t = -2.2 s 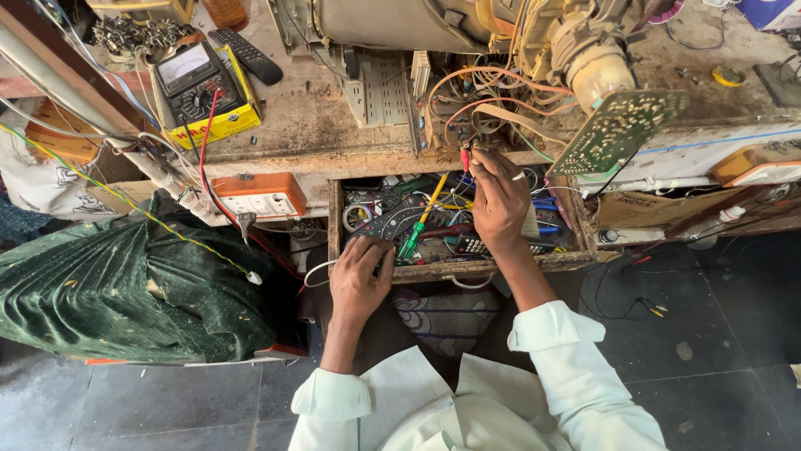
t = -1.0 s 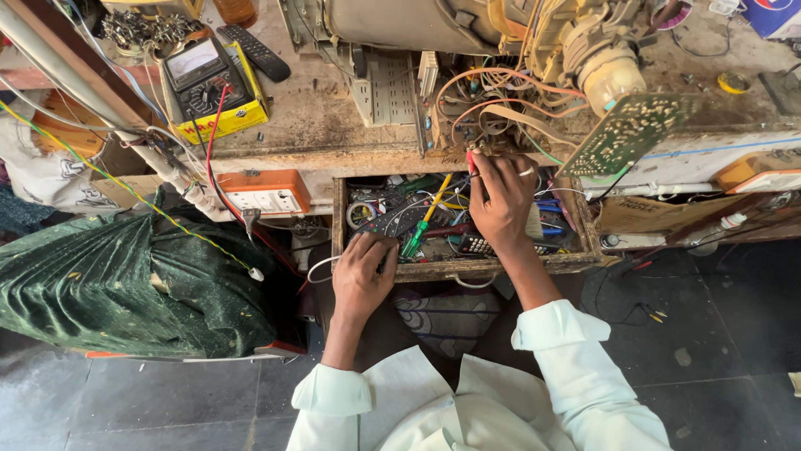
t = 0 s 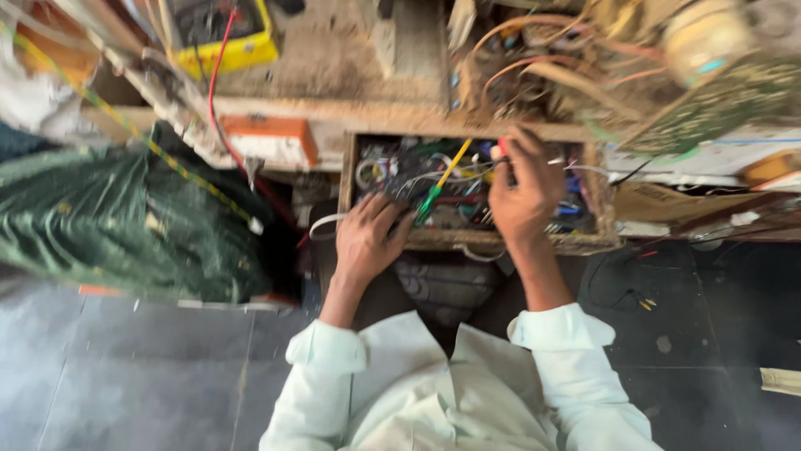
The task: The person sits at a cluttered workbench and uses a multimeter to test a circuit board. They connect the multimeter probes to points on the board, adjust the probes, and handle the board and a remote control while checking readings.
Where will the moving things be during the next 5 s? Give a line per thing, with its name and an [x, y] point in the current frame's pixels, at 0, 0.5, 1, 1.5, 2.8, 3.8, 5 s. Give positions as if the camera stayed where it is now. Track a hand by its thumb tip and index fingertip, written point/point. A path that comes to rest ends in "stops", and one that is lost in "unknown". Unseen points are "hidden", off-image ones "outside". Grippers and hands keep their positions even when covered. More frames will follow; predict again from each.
red-handled paintbrush: [478, 200] [478, 200] [478, 200] [499, 197] [555, 152] [783, 202] hidden
red test probe: [504, 147] [498, 307] [498, 211] hidden hidden hidden hidden
white wire lead: [319, 223] [382, 259] [357, 275] [397, 303] [378, 288] stops
grey power plug: [252, 167] [252, 167] [252, 167] [252, 167] [262, 164] [373, 348] [412, 334]
left hand: [411, 214]/[404, 208] [375, 203]/[371, 207] [437, 305]/[433, 291] [394, 286]/[393, 268] [256, 167]/[270, 186] [364, 345]/[360, 339] [407, 307]/[395, 312]
right hand: [503, 155]/[508, 140] [496, 323]/[496, 311] [505, 232]/[506, 216] [483, 211]/[472, 189] [487, 202]/[501, 194] [682, 217]/[684, 218] [726, 93]/[718, 89]

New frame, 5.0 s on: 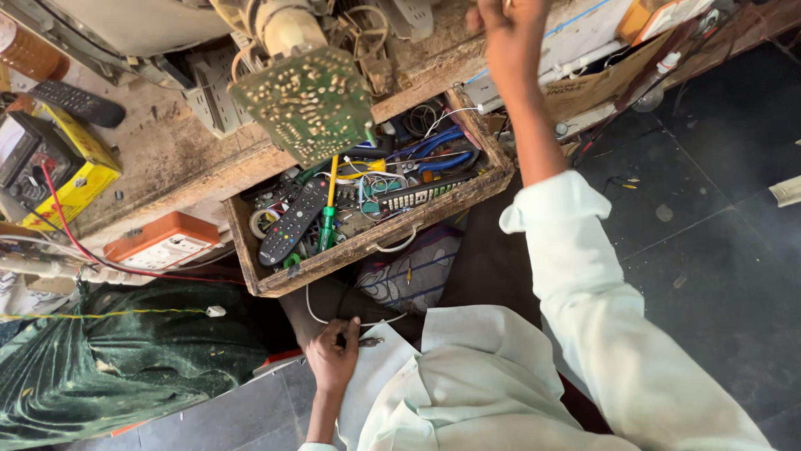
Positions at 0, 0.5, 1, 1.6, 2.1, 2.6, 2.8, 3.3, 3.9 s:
red-handled paintbrush: hidden hidden hidden outside [575, 77] [496, 149] [491, 133] [404, 205] [233, 176]

